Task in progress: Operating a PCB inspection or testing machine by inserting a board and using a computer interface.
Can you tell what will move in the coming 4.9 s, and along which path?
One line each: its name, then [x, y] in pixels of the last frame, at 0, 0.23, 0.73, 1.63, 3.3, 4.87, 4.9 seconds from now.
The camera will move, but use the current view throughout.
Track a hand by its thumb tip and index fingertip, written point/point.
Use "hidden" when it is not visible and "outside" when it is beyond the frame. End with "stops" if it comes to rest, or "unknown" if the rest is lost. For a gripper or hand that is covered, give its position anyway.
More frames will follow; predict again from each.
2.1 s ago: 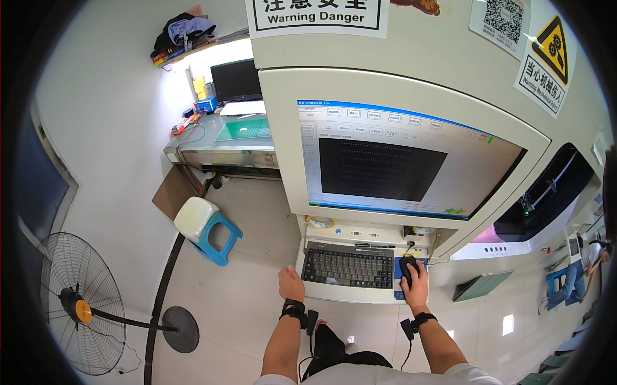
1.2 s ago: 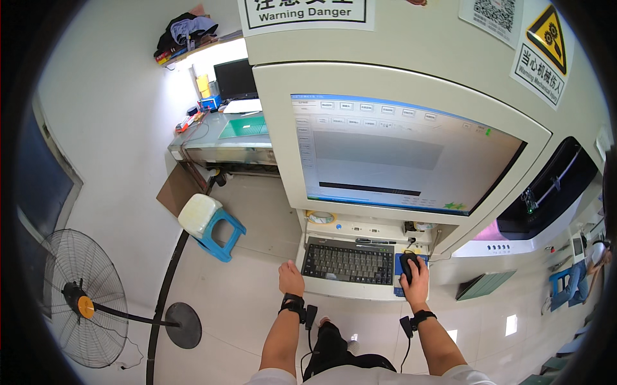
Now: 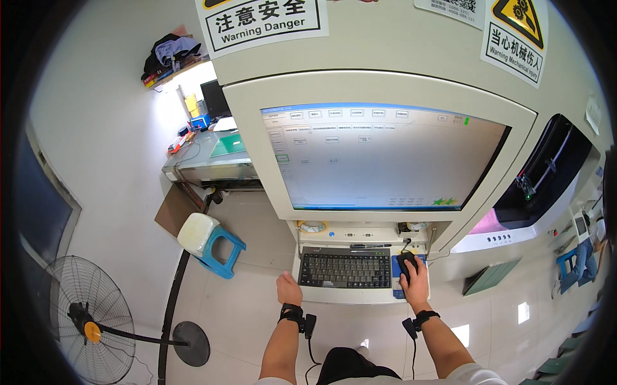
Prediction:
left hand: [287, 272]/[287, 277] [286, 274]/[287, 278] [284, 269]/[285, 272] [284, 270]/[285, 274] [300, 275]/[290, 268] [285, 272]/[275, 264] [289, 274]/[280, 265]
right hand: [403, 277]/[407, 262] [403, 278]/[407, 263] [402, 273]/[407, 258] [402, 274]/[408, 259] [405, 277]/[409, 262] [421, 283]/[434, 269] [430, 283]/[442, 270]

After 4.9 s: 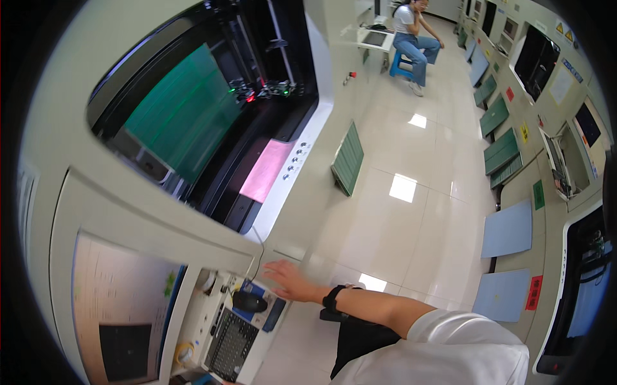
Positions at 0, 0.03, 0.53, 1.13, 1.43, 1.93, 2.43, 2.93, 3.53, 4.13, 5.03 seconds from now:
left hand: [225, 379]/[217, 380] [227, 377]/[218, 379] [282, 358]/[277, 358] [379, 279]/[375, 292] [399, 269]/[380, 279] [392, 275]/[377, 286] [392, 279]/[379, 290] [380, 278]/[367, 288] [349, 340]/[349, 341] [230, 383]/[227, 383] [227, 371]/[223, 373]
right hand: [272, 292]/[263, 275] [278, 282]/[270, 265] [397, 208]/[399, 206] [402, 235]/[396, 233] [404, 236]/[399, 233] [397, 238]/[397, 234] [395, 239]/[397, 235] [391, 238]/[396, 233] [356, 269]/[359, 265] [258, 309]/[242, 296] [259, 299]/[244, 290]

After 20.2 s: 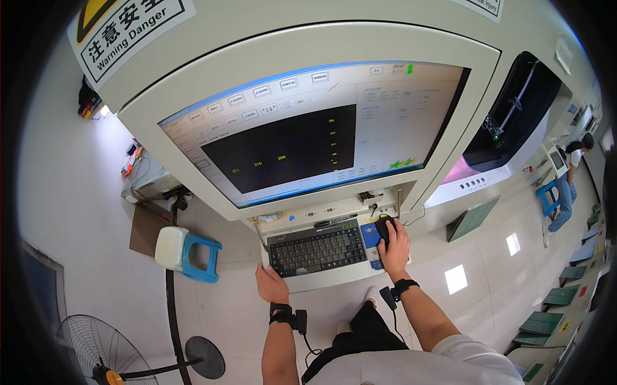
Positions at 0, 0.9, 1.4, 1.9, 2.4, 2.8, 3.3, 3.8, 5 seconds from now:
black computer mouse: [387, 228] [387, 233] [384, 228] [383, 227] [384, 229] [381, 228] [366, 234] [351, 244] hidden
right hand: [384, 241]/[389, 222] [383, 245]/[386, 228] [381, 241]/[384, 226] [381, 240]/[382, 225] [382, 242]/[383, 225] [379, 242]/[382, 226] [381, 240]/[390, 221] [484, 202]/[486, 193] [493, 178]/[492, 176]

